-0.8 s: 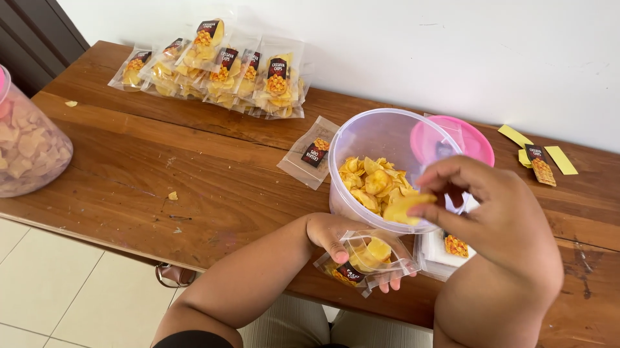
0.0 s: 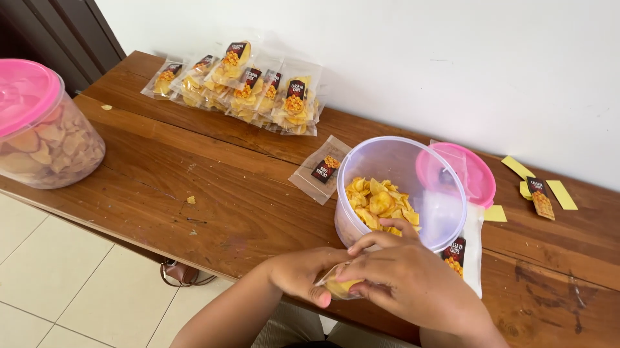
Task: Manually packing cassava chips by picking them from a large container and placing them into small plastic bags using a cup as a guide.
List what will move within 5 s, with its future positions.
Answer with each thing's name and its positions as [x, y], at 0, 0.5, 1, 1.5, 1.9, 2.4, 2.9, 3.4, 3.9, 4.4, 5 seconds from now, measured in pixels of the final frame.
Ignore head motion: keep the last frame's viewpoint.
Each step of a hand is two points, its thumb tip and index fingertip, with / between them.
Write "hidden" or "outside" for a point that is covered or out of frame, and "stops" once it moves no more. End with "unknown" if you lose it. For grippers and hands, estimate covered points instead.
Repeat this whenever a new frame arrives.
clear labeled zip bag of cassava chips: [339, 282] [325, 271] [317, 270] [311, 252] [300, 262] [299, 268] [296, 273] [298, 240] [266, 249] [270, 241] [271, 249]
left hand: [329, 300]/[361, 287] [335, 295]/[348, 274] [323, 293]/[345, 269] [307, 273]/[339, 248] [302, 284]/[327, 260] [299, 273]/[332, 257] [303, 274]/[331, 269] [305, 264]/[314, 221] [267, 219]/[275, 216] [280, 223]/[280, 218] [274, 226]/[276, 228]
right hand: [350, 286]/[340, 279] [330, 273]/[332, 278] [317, 269]/[318, 272] [313, 282]/[308, 266] [293, 291]/[299, 273] [309, 283]/[315, 275] [302, 292]/[315, 280] [313, 256]/[307, 246] [282, 231]/[290, 191] [282, 221]/[286, 221] [280, 222]/[282, 228]

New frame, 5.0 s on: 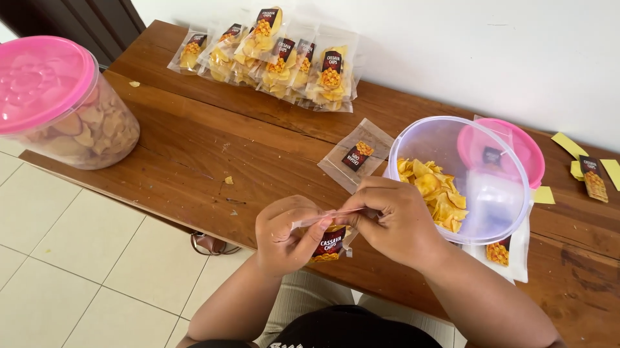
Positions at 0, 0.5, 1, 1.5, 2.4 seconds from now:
clear labeled zip bag of cassava chips: [326, 238] [323, 248] [320, 247] [324, 249] [273, 188]
left hand: [328, 215]/[330, 217] [311, 223]/[318, 227] [316, 222]/[320, 227] [315, 220]/[319, 227] [235, 149]/[263, 145]
right hand: [335, 211]/[338, 218] [337, 222]/[355, 227] [326, 222]/[333, 221] [340, 221]/[351, 223] [274, 218]/[289, 186]

